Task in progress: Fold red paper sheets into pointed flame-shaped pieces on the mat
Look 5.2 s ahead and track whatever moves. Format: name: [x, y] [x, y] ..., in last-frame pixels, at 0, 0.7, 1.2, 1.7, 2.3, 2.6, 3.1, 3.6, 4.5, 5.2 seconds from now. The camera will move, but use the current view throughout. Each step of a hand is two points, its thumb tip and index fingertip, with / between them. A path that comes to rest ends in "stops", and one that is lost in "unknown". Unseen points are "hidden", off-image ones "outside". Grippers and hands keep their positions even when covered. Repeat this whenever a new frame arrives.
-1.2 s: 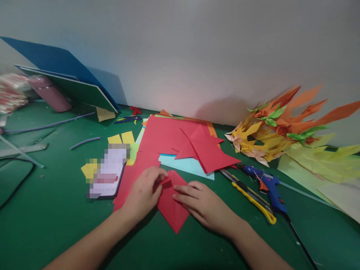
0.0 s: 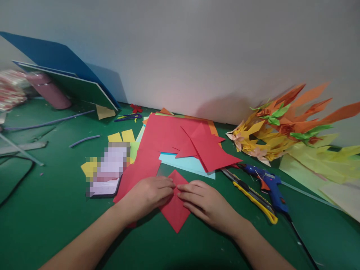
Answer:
left hand: [174, 192]/[174, 198] [175, 194]/[174, 197] [174, 193]/[173, 198] [174, 190]/[176, 196] [165, 187]/[168, 191] [162, 185]/[166, 190] [149, 190]/[164, 191] [158, 183]/[173, 181] [166, 187]/[172, 191] [167, 188]/[182, 186]
right hand: [184, 203]/[176, 199] [182, 203]/[173, 195] [183, 202]/[171, 194] [182, 202]/[172, 196] [183, 201]/[173, 199] [183, 202]/[174, 200] [183, 202]/[173, 199] [183, 201]/[173, 199] [180, 200]/[182, 186] [196, 178]/[190, 173]

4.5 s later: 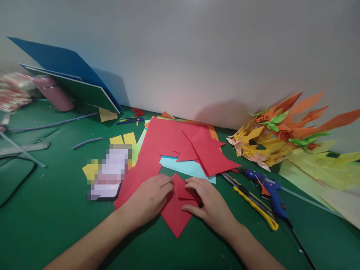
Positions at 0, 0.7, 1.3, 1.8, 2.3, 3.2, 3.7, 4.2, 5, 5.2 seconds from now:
left hand: [168, 190]/[173, 195] [168, 191]/[183, 189] [168, 193]/[186, 189] [169, 191]/[184, 187] [166, 194]/[182, 185] stops
right hand: [181, 204]/[183, 190] [197, 182]/[191, 176] [198, 183]/[188, 183] [196, 189]/[187, 186] [195, 189]/[187, 187] [195, 189]/[186, 187] [195, 188]/[186, 186] [197, 188]/[187, 189] [192, 188]/[178, 178] [195, 187]/[183, 179]

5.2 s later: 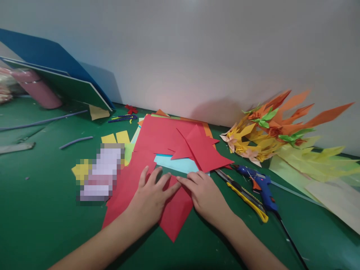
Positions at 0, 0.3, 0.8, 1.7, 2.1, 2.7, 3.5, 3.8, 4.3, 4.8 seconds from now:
folded red paper square: [174, 205] [175, 205] [174, 205] [175, 209] [174, 214] stops
left hand: [164, 193]/[179, 182] [162, 193]/[179, 183] [160, 190]/[172, 178] [169, 196]/[174, 182] [159, 184]/[165, 177] [154, 184]/[156, 174] [162, 189]/[169, 194] [158, 188]/[163, 197] [158, 189]/[161, 198] [156, 190]/[159, 199]
right hand: [190, 185]/[177, 178] [201, 182]/[193, 190] [183, 184]/[184, 184] [181, 192]/[177, 192] [185, 194]/[174, 185] [186, 197]/[170, 182] stops

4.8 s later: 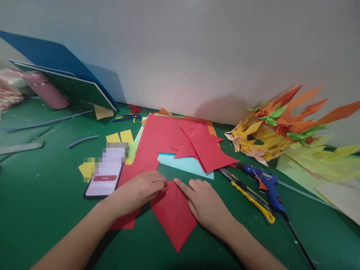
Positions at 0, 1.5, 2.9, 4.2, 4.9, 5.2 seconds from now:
left hand: [160, 189]/[162, 197] [170, 191]/[168, 195] [167, 191]/[161, 191] [164, 193]/[168, 201] [164, 199]/[165, 203] [156, 195]/[162, 205]

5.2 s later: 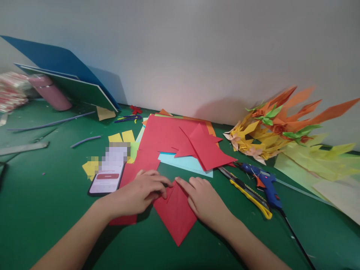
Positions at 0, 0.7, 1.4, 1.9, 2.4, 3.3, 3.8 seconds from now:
folded red paper square: [177, 208] [178, 209] [181, 209] [179, 198] [180, 182] [180, 183] [176, 184]
left hand: [157, 192]/[163, 202] [165, 209]/[165, 197] [172, 208]/[173, 191] [168, 194]/[170, 170] [169, 180]/[164, 173] [172, 180]/[166, 181] [170, 174]/[160, 168]
right hand: [190, 193]/[176, 179] [189, 189]/[180, 175] [181, 192]/[181, 181] [185, 191]/[183, 175] [193, 179]/[189, 182] [194, 180]/[191, 183] [191, 190]/[188, 193]

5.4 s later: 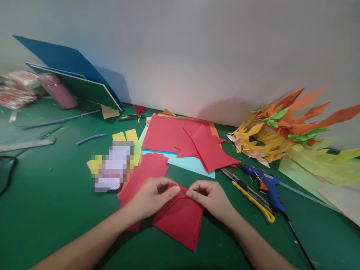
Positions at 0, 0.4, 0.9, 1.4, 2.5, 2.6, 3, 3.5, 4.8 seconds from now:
folded red paper square: [181, 217] [177, 218] [171, 193] [181, 183] [180, 195] [179, 195] [178, 195] [178, 197] [178, 183]
left hand: [180, 189]/[178, 196] [176, 180]/[159, 193] [161, 163]/[161, 167] [166, 173]/[164, 169] [154, 184]/[167, 194] [157, 185]/[167, 193] [165, 186]/[170, 193] [169, 192]/[183, 176] [164, 188]/[166, 196]
right hand: [185, 192]/[189, 199] [183, 195]/[188, 202] [190, 207]/[183, 188] [193, 183]/[191, 187] [194, 184]/[187, 185] [192, 185]/[185, 187] [192, 186]/[180, 186] [182, 193]/[176, 180] [189, 194]/[186, 196]

